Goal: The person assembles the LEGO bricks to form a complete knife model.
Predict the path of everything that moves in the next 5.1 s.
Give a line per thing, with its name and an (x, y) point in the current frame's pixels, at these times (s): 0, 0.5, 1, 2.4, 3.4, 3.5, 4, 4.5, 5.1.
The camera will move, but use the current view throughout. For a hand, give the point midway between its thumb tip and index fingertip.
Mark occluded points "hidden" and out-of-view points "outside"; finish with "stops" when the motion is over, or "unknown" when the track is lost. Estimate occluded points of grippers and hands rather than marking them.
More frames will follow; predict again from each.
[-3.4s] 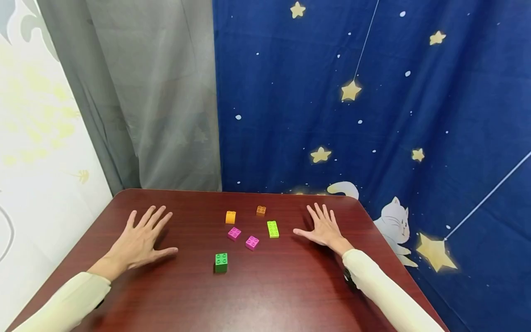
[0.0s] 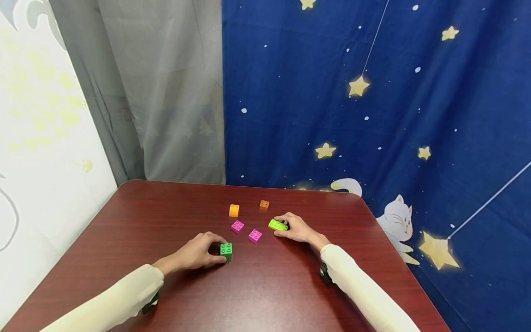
lime green long plate: (278, 226) (278, 226) (270, 227) (232, 245) stops
right hand: (271, 227) (270, 227) (262, 229) (225, 247) (220, 248) (220, 248) (220, 248) (222, 248) (245, 233)

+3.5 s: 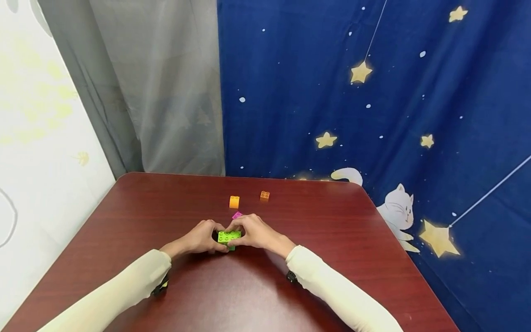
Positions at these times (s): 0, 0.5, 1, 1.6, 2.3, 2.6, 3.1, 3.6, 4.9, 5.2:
magenta square brick: (256, 226) (256, 226) (256, 226) (256, 226) (257, 226) (256, 226) (256, 225) (248, 226) (231, 233) (231, 234)
right hand: (221, 240) (221, 240) (223, 240) (245, 224) (250, 227) (248, 228) (248, 225) (240, 227) (223, 235) (223, 235)

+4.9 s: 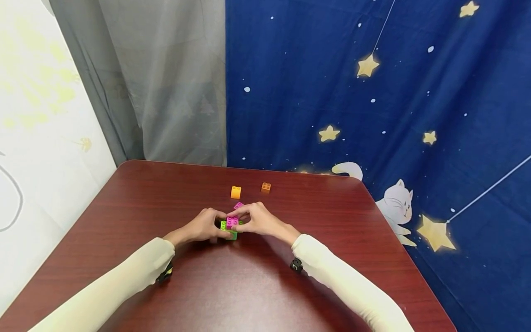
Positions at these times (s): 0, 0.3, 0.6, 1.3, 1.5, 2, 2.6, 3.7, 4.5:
right hand: (225, 224) (225, 224) (225, 225) (226, 219) (228, 221) (241, 206) (232, 209) (240, 210) (228, 217)

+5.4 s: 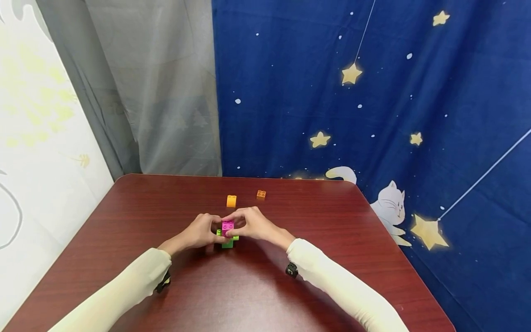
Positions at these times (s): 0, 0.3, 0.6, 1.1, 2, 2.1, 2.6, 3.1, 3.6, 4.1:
brown-orange square brick: (261, 195) (261, 195) (261, 195) (261, 195) (261, 195) (261, 195) (261, 193) (261, 196) (261, 207) (259, 218)
left hand: (222, 238) (223, 237) (225, 231) stops
right hand: (219, 228) (219, 229) (220, 224) (221, 226) (257, 205) (257, 203) (256, 193) (253, 200) (254, 209) (253, 221)

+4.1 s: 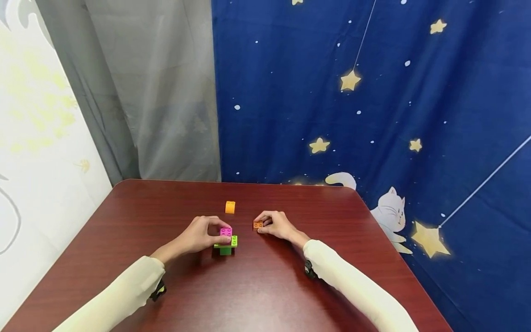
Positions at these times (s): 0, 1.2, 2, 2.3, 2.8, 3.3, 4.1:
brown-orange square brick: (258, 225) (244, 221) (226, 229) (225, 230) (226, 231) (226, 231) (222, 229)
right hand: (252, 227) (237, 223) (221, 229) stops

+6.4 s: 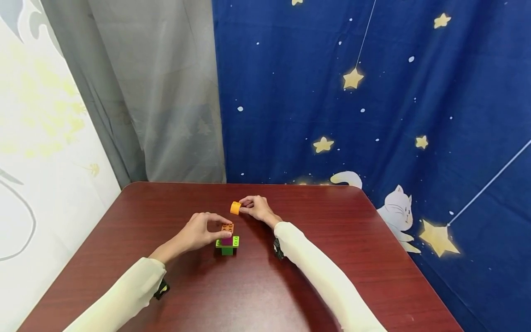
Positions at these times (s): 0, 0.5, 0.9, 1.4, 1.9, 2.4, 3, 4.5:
yellow-orange curved brick: (236, 207) (237, 210) (240, 211) (240, 213) (247, 221) (250, 227) (247, 221) (227, 224)
right hand: (235, 206) (235, 205) (237, 206) (234, 214) (240, 221) (243, 227) (240, 220) (221, 225)

